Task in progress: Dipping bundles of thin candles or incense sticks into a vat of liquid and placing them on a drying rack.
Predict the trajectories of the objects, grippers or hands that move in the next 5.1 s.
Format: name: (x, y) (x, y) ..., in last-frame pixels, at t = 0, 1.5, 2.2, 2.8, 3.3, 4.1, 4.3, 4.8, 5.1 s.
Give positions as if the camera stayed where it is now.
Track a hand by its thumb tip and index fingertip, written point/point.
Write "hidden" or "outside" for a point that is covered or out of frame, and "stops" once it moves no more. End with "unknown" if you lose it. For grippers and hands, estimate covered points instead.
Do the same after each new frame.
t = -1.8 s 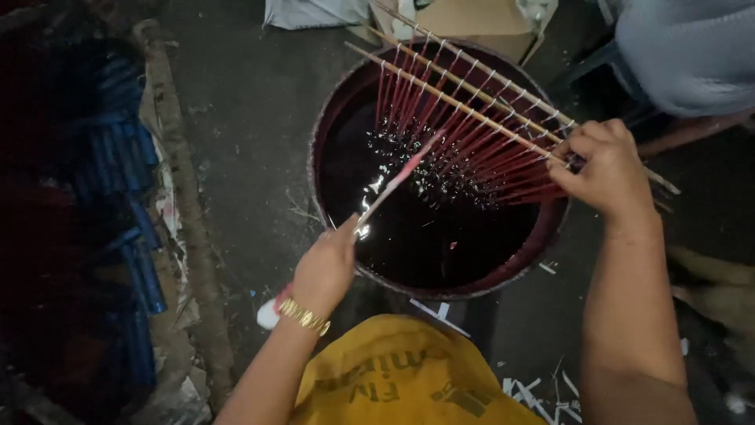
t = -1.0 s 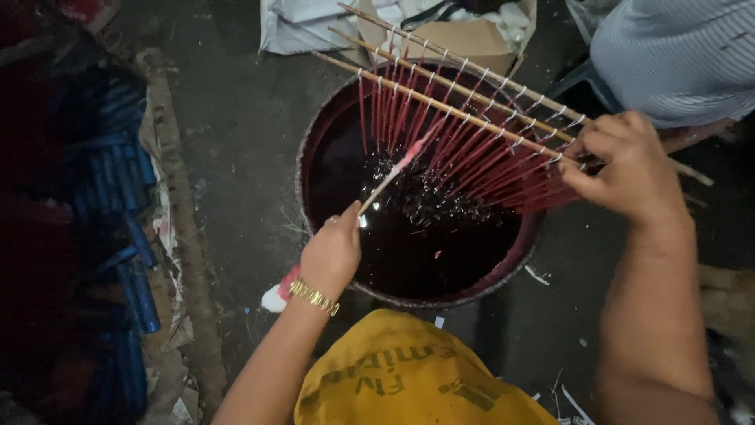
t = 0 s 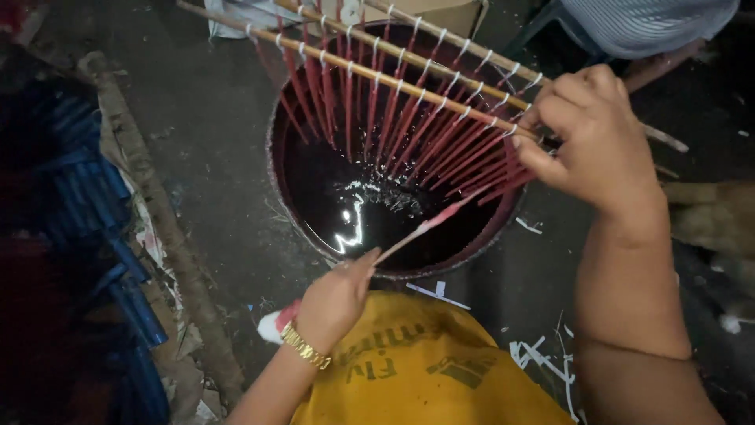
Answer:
wooden stick with pink wax coating: (403, 242) (404, 240) (332, 288) (321, 306) (309, 318) (356, 198) (357, 201) (372, 191) (375, 212)
three rods of hanging red candles: (413, 94) (403, 92) (366, 149) (376, 138) (387, 137) (432, 91) (442, 87) (466, 37) (452, 56)
left hand: (373, 271)/(377, 250) (369, 259)/(382, 251) (307, 321)/(316, 310) (303, 342)/(308, 326) (289, 361)/(295, 344) (329, 246)/(335, 226) (332, 248)/(339, 228) (344, 224)/(349, 210) (349, 243)/(351, 231)
right hand: (521, 138)/(534, 127) (506, 137)/(518, 127) (434, 192)/(440, 188) (434, 183)/(436, 179) (442, 175)/(443, 173) (498, 122)/(515, 114) (512, 110)/(534, 103) (592, 66)/(602, 56) (594, 86)/(606, 68)

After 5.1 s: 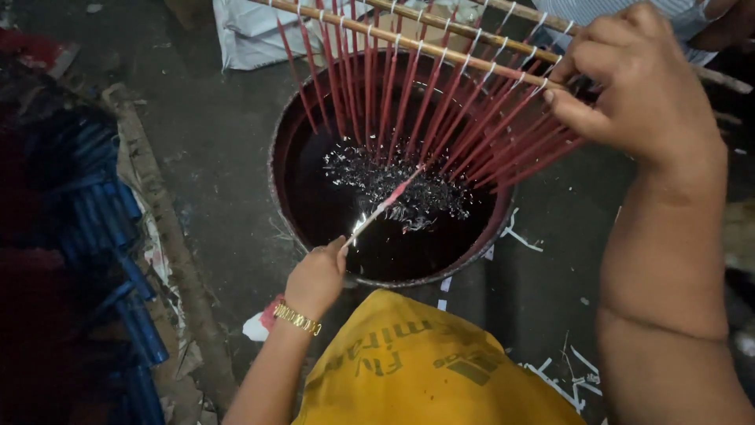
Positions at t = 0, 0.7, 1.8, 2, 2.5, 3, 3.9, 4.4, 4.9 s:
wooden stick with pink wax coating: (368, 221) (349, 258) (153, 112) (158, 103) (168, 69) (119, 207) (194, 360) (182, 359) (262, 284)
three rods of hanging red candles: (431, 73) (430, 82) (381, 151) (380, 154) (376, 138) (368, 155) (373, 156) (379, 151) (407, 114)
left hand: (343, 249)/(346, 239) (329, 281)/(327, 290) (226, 110)/(243, 106) (234, 113)/(241, 105) (230, 78)/(244, 71) (190, 213)/(197, 208) (232, 355)/(252, 362) (223, 358)/(245, 365) (259, 309)/(270, 309)
right hand: (558, 97)/(567, 80) (561, 98)/(577, 86) (499, 178)/(504, 170) (489, 184)/(494, 182) (482, 180)/(485, 175) (446, 200)/(454, 193) (427, 193)/(431, 193) (434, 184)/(437, 185) (477, 137)/(483, 134)

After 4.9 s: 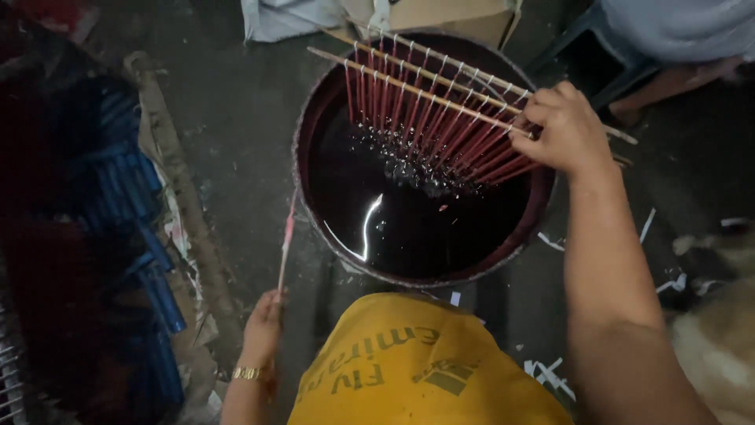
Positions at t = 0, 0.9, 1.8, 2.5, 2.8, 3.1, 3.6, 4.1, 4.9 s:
wooden stick with pink wax coating: (282, 270) (308, 139) (337, 140) (234, 279) (246, 322) (248, 356) (227, 372) (218, 346) (257, 373)
three rods of hanging red candles: (444, 104) (458, 76) (467, 64) (421, 127) (391, 152) (393, 153) (395, 146) (413, 128) (425, 119)
left hand: (278, 296)/(288, 295) (293, 185)/(290, 158) (314, 207)/(318, 176) (239, 316)/(238, 297) (252, 359)/(248, 345) (254, 389)/(254, 376) (237, 412)/(237, 396) (226, 384)/(227, 370) (262, 406)/(265, 393)
right hand: (519, 133)/(526, 130) (567, 103)/(582, 93) (588, 84)/(600, 79) (493, 174)/(508, 171) (462, 202)/(469, 201) (455, 199)/(459, 195) (446, 192)/(450, 191) (487, 161)/(489, 159) (513, 147)/(516, 144)

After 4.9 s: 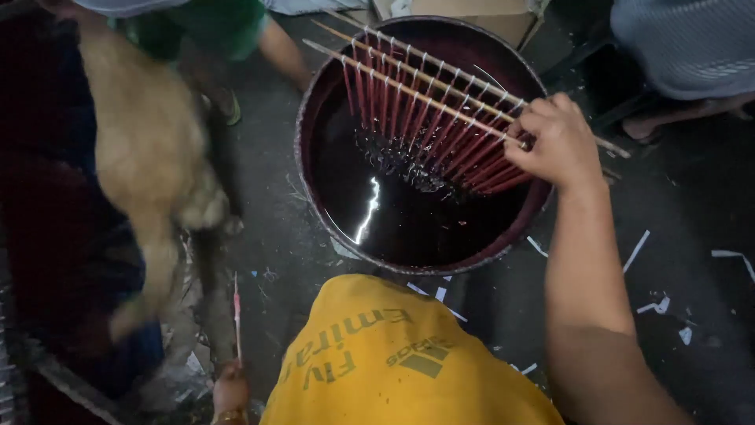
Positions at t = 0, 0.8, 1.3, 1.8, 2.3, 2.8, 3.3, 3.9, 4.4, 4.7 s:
wooden stick with pink wax coating: (238, 338) (230, 312) (212, 360) (175, 326) (58, 278) outside outside outside outside outside
three rods of hanging red candles: (432, 104) (409, 119) (99, 124) outside outside outside outside outside outside outside
left hand: (239, 369)/(243, 357) (231, 341)/(237, 333) (216, 395)/(221, 371) (166, 356)/(181, 350) (58, 313)/(76, 299) outside outside outside outside outside
right hand: (514, 142)/(517, 139) (553, 118)/(565, 109) unknown

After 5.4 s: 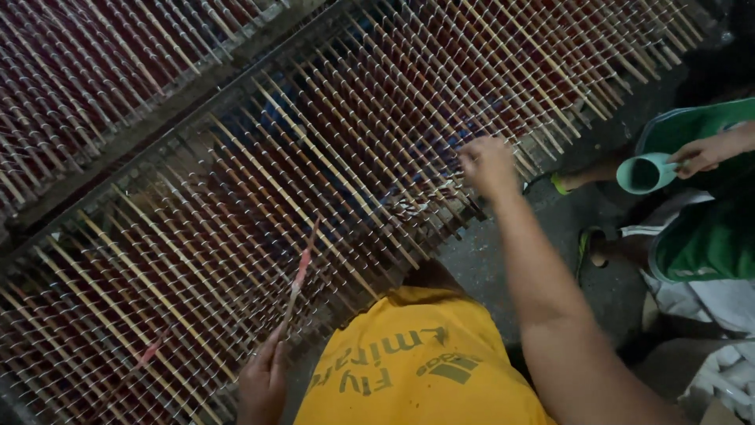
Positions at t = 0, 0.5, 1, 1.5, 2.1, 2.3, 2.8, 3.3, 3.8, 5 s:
wooden stick with pink wax coating: (293, 301) (294, 303) (297, 303) (301, 301) (331, 259) (336, 266) (466, 356) (402, 334) (429, 378) (456, 424)
three rods of hanging red candles: (448, 90) (448, 90) (448, 90) (442, 74) (500, 75) (490, 97) hidden hidden outside outside
left hand: (281, 348)/(284, 325) (283, 350)/(286, 327) (285, 352)/(286, 329) (288, 346)/(289, 324) (310, 294)/(318, 274) (314, 302)/(323, 282) (420, 376)/(436, 354) (358, 356)/(378, 341) (389, 385)/(403, 374) outside
right hand: (460, 157)/(459, 153) (466, 139)/(465, 133) (464, 142)/(456, 130) (448, 145)/(457, 139) (526, 124)/(535, 120) (544, 121)/(555, 115) outside outside outside outside

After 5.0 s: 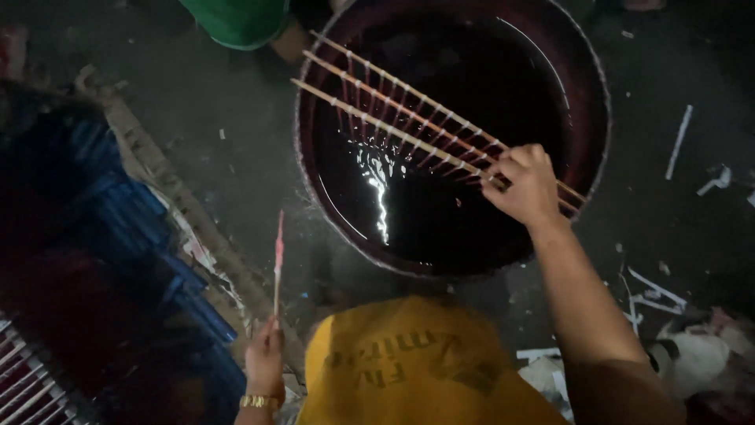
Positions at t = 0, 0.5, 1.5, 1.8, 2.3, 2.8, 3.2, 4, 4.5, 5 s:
wooden stick with pink wax coating: (276, 292) (273, 315) (308, 218) (330, 160) (314, 152) (265, 150) (368, 90) (379, 142) (340, 120) (476, 77)
three rods of hanging red candles: (413, 118) (419, 101) (476, 78) (485, 75) (508, 78) (484, 111) (474, 140) (477, 179) (468, 170) (479, 185)
left hand: (278, 324)/(278, 313) (272, 348)/(273, 340) (297, 260)/(300, 244) (312, 206)/(316, 185) (296, 203)/(307, 184) (283, 203)/(273, 184) (333, 134)/(330, 113) (322, 157)/(333, 145) (320, 156)/(325, 142) (395, 105)/(393, 112)
right hand: (487, 178)/(490, 174) (482, 161)/(486, 155) (567, 123)/(571, 116) (586, 119)/(593, 109) (656, 116)/(671, 105) (634, 145)/(657, 138) (634, 171)/(648, 157) (619, 198)/(636, 185) (615, 200)/(630, 185) (589, 202)/(604, 201)

